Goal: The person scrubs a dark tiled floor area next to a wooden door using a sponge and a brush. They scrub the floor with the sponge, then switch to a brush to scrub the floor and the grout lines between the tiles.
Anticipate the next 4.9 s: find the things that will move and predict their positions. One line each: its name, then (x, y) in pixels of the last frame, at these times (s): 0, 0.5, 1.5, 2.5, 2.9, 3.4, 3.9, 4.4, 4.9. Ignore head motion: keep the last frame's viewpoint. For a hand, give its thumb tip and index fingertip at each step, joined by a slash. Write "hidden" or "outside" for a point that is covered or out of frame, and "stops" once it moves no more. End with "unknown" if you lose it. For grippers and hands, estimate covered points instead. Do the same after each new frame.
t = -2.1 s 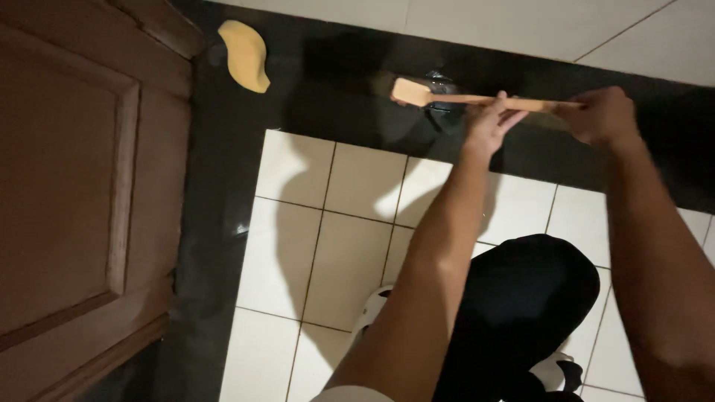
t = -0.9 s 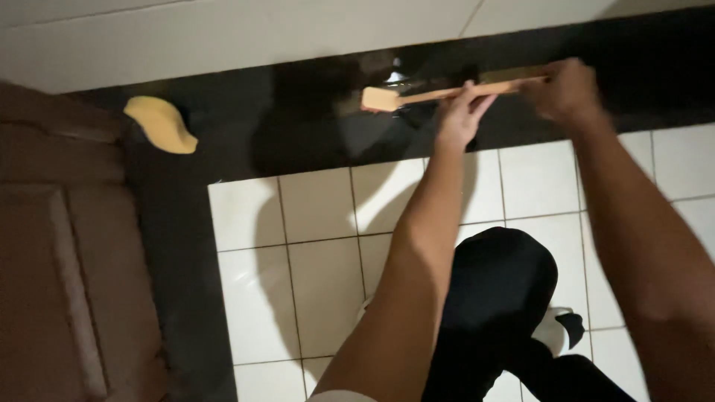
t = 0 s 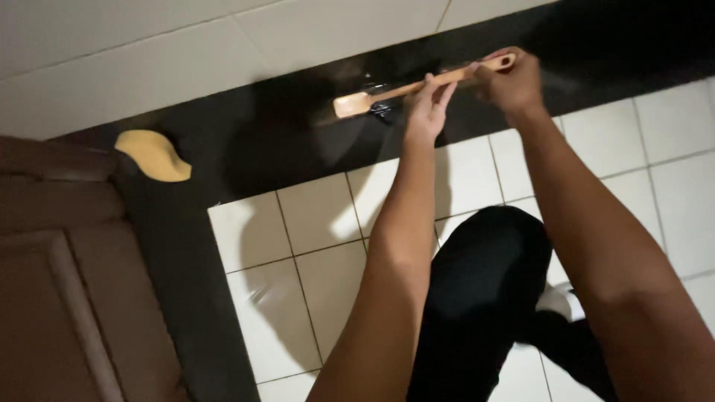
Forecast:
long-handled orange scrub brush: (419, 86) (421, 97) (504, 100) (608, 142) (615, 125) (606, 123) (609, 140) (616, 123) (616, 123)
left hand: (429, 76)/(434, 78) (438, 85)/(440, 86) (513, 97)/(517, 95) (617, 153)/(608, 160) (623, 142)/(600, 147) (589, 141)/(589, 152) (578, 158)/(575, 167) (577, 153)/(581, 159) (570, 146)/(575, 152)
right hand: (477, 65)/(487, 63) (484, 80)/(491, 75) (579, 91)/(587, 93) (624, 187)/(627, 190) (577, 178)/(597, 174) (587, 166)/(594, 163) (585, 187)/(594, 183) (582, 170)/(595, 159) (588, 169)/(596, 162)

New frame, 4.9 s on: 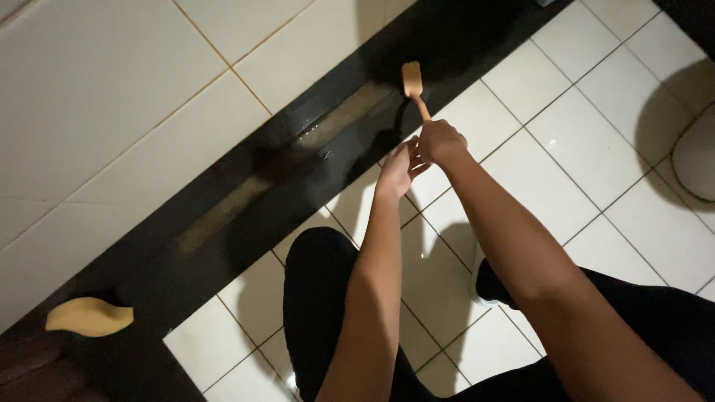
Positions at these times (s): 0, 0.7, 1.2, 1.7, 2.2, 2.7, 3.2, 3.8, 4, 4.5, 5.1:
long-handled orange scrub brush: (423, 111) (384, 114) (376, 150) (381, 141) (388, 110) (422, 122) (415, 112) (412, 111) (444, 91) (415, 103) (399, 118)
left hand: (412, 139)/(419, 140) (397, 144)/(402, 147) (386, 157)/(394, 160) (397, 158)/(402, 163) (407, 132)/(407, 141) (436, 145)/(432, 154) (428, 144)/(428, 148) (421, 149)/(423, 154) (422, 150)/(423, 154) (421, 147)/(425, 152) (405, 143)/(406, 149)
right hand: (417, 158)/(423, 148) (387, 152)/(389, 161) (391, 188)/(393, 189) (396, 183)/(399, 180) (400, 154)/(406, 155) (445, 148)/(454, 157) (444, 143)/(452, 151) (446, 126)/(455, 140) (467, 119)/(474, 132) (434, 137)/(439, 147) (409, 153)/(413, 160)

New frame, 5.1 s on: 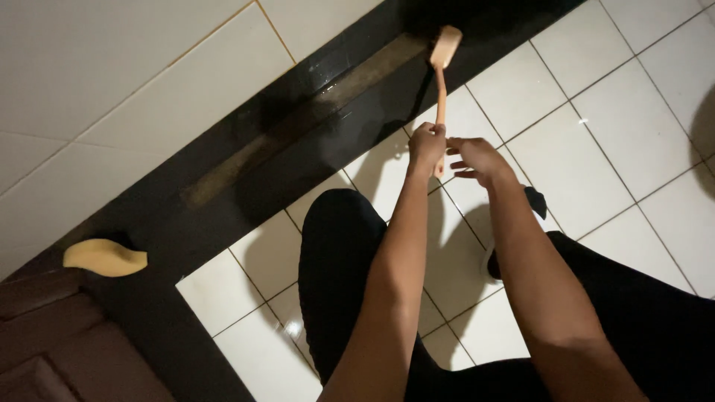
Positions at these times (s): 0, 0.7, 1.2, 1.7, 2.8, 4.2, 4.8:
long-handled orange scrub brush: (441, 98) (465, 92) (411, 102) (422, 76) (417, 65) (471, 112) (475, 147)
left hand: (445, 126)/(445, 132) (450, 134)/(452, 135) (382, 135)/(381, 152) (402, 110)/(398, 117) (390, 108)/(384, 118) (430, 145)/(424, 154) (434, 181)/(426, 186)
right hand: (451, 137)/(453, 145) (454, 107)/(448, 116) (391, 120)/(391, 104) (408, 103)/(410, 88) (400, 93)/(401, 87) (446, 135)/(448, 135) (438, 171)/(449, 164)

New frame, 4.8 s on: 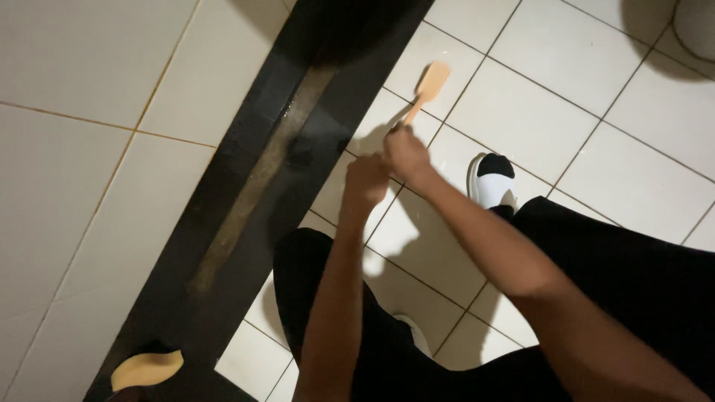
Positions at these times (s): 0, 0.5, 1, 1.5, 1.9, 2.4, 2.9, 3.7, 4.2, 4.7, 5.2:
long-handled orange scrub brush: (410, 116) (418, 132) (449, 126) (426, 153) (465, 106) (463, 142) (482, 126) (505, 88) (473, 65) (406, 114) (406, 121)
left hand: (385, 165)/(381, 174) (390, 183)/(389, 196) (436, 170)/(437, 181) (405, 204)/(406, 211) (455, 158)/(452, 168) (472, 202)/(466, 222) (492, 175)/(488, 184) (506, 130)/(508, 149) (473, 106)/(477, 127) (408, 164)/(409, 178) (412, 183)/(412, 193)
right hand: (389, 153)/(396, 142) (394, 178)/(404, 164) (441, 152)/(442, 147) (411, 191)/(420, 166) (454, 140)/(450, 126) (454, 150)/(448, 163) (474, 138)/(469, 149) (493, 96)/(497, 108) (462, 76)/(471, 84) (398, 130)/(399, 141) (397, 146)/(404, 153)

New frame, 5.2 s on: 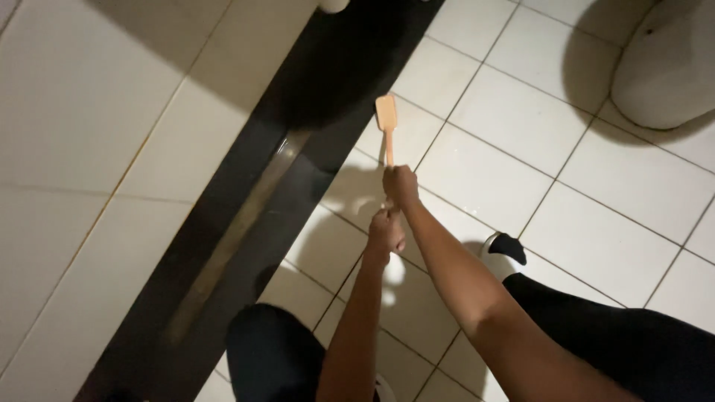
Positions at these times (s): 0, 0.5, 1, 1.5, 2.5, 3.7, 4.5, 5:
long-handled orange scrub brush: (390, 154) (383, 129) (344, 140) (364, 88) (303, 153) (317, 128) (296, 158) (312, 145)
left hand: (396, 213)/(397, 222) (395, 173)/(397, 179) (363, 175)/(379, 182) (378, 118)/(383, 123) (319, 188)/(339, 195) (333, 166)/(349, 175) (307, 193)/(323, 198) (317, 186)/(332, 194)
right hand: (382, 177)/(389, 184) (386, 151)/(384, 155) (354, 156)/(354, 164) (370, 106)/(378, 112) (315, 174)/(323, 176) (328, 146)/(335, 154) (304, 174)/(316, 176) (317, 159)/(323, 169)

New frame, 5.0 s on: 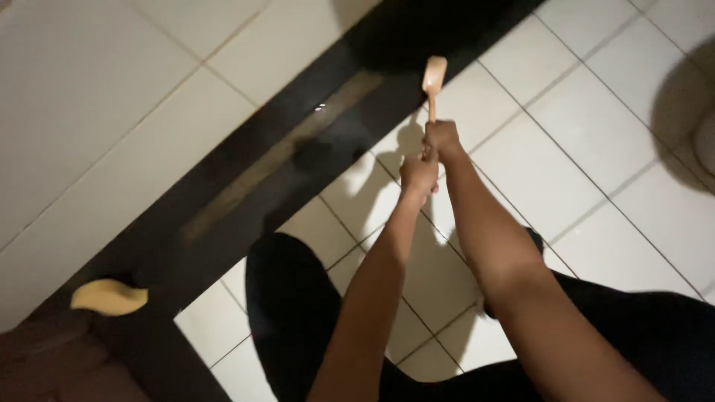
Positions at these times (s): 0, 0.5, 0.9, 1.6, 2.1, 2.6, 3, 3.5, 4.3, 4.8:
long-handled orange scrub brush: (432, 112) (498, 133) (550, 125) (582, 114) (593, 127) (584, 126) (499, 145) (472, 133) (423, 131) (305, 199)
left hand: (429, 155)/(437, 168) (481, 186)/(481, 203) (541, 169)/(537, 191) (574, 153)/(568, 170) (581, 163)/(578, 179) (568, 168)/(558, 185) (502, 198)/(504, 211) (487, 182)/(495, 191) (444, 179)/(450, 187) (348, 220)/(368, 214)
right hand: (424, 128)/(423, 140) (481, 151)/(475, 164) (531, 142)/(524, 153) (550, 132)/(551, 141) (554, 158)/(556, 157) (551, 145)/(552, 153) (482, 168)/(483, 174) (469, 161)/(473, 167) (425, 150)/(430, 161) (323, 203)/(340, 212)

